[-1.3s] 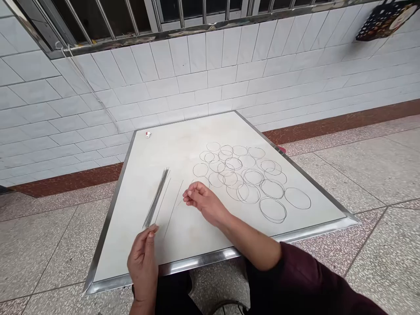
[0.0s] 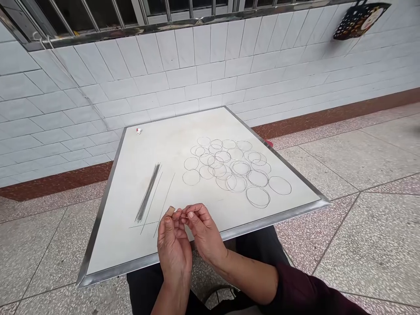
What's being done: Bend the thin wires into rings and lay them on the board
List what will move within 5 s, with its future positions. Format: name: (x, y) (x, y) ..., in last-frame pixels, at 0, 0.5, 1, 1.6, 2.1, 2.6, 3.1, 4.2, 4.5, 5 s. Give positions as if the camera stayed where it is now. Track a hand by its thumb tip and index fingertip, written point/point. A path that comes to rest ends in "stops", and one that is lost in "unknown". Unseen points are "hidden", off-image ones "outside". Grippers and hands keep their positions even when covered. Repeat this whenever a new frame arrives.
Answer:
thin metal wire: (180, 216) (182, 216) (185, 221) (191, 238) (198, 245) (197, 250) (195, 235) (195, 219) (199, 221) (201, 218)
left hand: (167, 216)/(170, 210) (170, 217)/(174, 211) (163, 219)/(165, 210) (173, 223)/(181, 219) (189, 235)/(197, 246) (192, 237)/(206, 251) (188, 217)/(194, 248) (190, 208)/(195, 221) (192, 211)/(196, 221) (194, 208)/(198, 216)
right hand: (191, 212)/(189, 214) (201, 209)/(196, 208) (204, 210)/(196, 203) (202, 221)/(187, 208) (204, 237)/(187, 212) (209, 246)/(184, 222) (208, 238)/(182, 219) (208, 217)/(185, 201) (200, 214)/(185, 209) (197, 207)/(192, 209)

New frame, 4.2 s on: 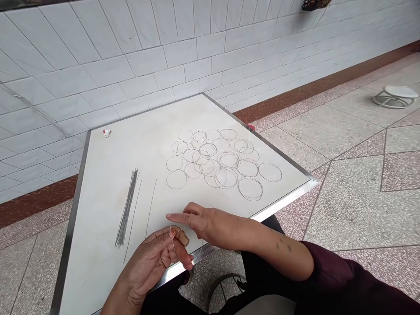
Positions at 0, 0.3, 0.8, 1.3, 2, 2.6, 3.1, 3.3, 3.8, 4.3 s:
thin metal wire: (185, 239) (190, 241) (192, 235) (191, 221) (195, 200) (193, 199) (193, 200) (193, 201) (188, 196) (189, 195)
left hand: (176, 228)/(185, 243) (180, 231)/(186, 242) (181, 225)/(188, 233) (184, 213)/(188, 219) (188, 201)/(189, 208) (184, 199)/(188, 201) (187, 200)/(190, 202) (186, 200)/(191, 203) (181, 197)/(184, 199) (179, 198)/(181, 199)
right hand: (200, 229)/(169, 218) (190, 231)/(171, 230) (186, 222)/(180, 227) (185, 209)/(180, 214) (187, 183)/(184, 187) (191, 185)/(185, 188) (191, 190)/(184, 190) (191, 190)/(183, 190) (190, 228)/(179, 176) (187, 220)/(179, 180)

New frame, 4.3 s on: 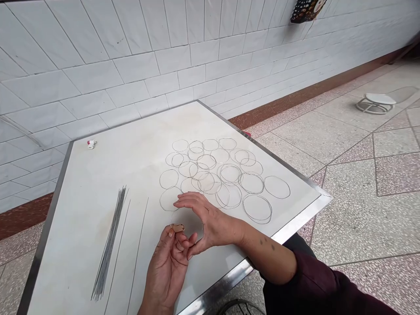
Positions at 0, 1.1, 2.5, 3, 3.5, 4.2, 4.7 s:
thin metal wire: (188, 226) (189, 226) (183, 209) (178, 206) (179, 208) (182, 208) (183, 211)
left hand: (175, 230)/(178, 230) (176, 229)/(181, 234) (176, 216)/(181, 216) (178, 218)/(179, 219) (175, 219)/(178, 222) (174, 220)/(178, 228) (177, 221)/(179, 233)
right hand: (187, 259)/(175, 207) (188, 258)/(178, 208) (188, 221)/(191, 220) (188, 221)/(191, 218) (190, 215)/(193, 215) (195, 210)/(197, 210) (197, 210)/(199, 210)

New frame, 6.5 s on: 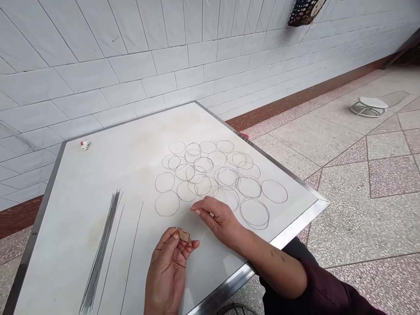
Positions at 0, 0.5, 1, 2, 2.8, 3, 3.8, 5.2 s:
thin metal wire: (190, 227) (199, 236) (203, 241) (203, 245) (178, 223) (177, 224) (178, 223) (180, 221)
left hand: (179, 232)/(181, 241) (189, 235)/(194, 243) (194, 236)/(199, 245) (193, 242)/(195, 239) (167, 232)/(166, 237) (166, 232)/(165, 237) (167, 232)/(166, 235) (168, 231)/(166, 232)
right hand: (199, 211)/(192, 212) (197, 215)/(188, 221) (193, 233)/(188, 233) (189, 233)/(188, 239) (184, 259)/(164, 204) (182, 253)/(164, 202) (180, 258)/(167, 199) (180, 247)/(167, 203)

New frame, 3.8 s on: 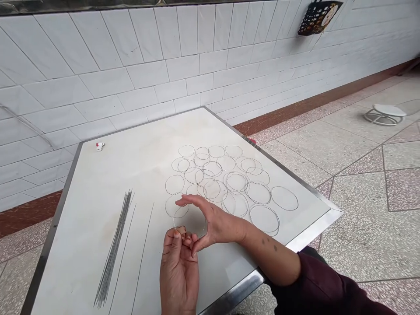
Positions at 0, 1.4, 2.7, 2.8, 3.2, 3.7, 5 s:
thin metal wire: (191, 224) (192, 222) (210, 242) (210, 243) (208, 243) (204, 241) (205, 238)
left hand: (180, 232)/(178, 235) (182, 231)/(179, 232) (198, 232)/(200, 244) (198, 232)/(200, 245) (193, 231)/(198, 245) (188, 231)/(192, 244) (187, 230)/(196, 240)
right hand: (192, 258)/(180, 200) (192, 247)/(180, 203) (200, 232)/(200, 234) (200, 232)/(199, 233) (201, 232)/(193, 234) (201, 223)/(196, 228) (198, 223)/(195, 227)

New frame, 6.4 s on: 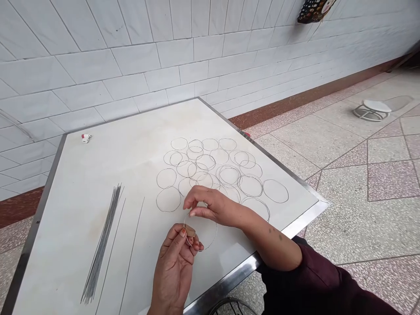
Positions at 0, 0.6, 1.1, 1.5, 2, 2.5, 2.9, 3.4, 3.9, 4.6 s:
thin metal wire: (200, 230) (177, 217) (166, 217) (161, 217) (160, 221) (175, 216) (178, 218) (180, 217) (181, 215) (179, 219)
left hand: (186, 229)/(187, 237) (170, 230)/(171, 236) (156, 229)/(155, 234) (149, 228)/(147, 232) (150, 228)/(146, 231) (165, 225)/(165, 230) (168, 224)/(168, 228) (172, 225)/(171, 227) (171, 224)/(173, 226) (158, 226)/(170, 207)
right hand: (188, 215)/(187, 210) (185, 204)/(188, 209) (179, 229)/(181, 220) (177, 217)/(176, 222) (178, 219)/(176, 225) (175, 270)/(172, 189) (174, 256)/(173, 195) (176, 245)/(173, 196) (175, 241)/(175, 197) (175, 254)/(171, 201)

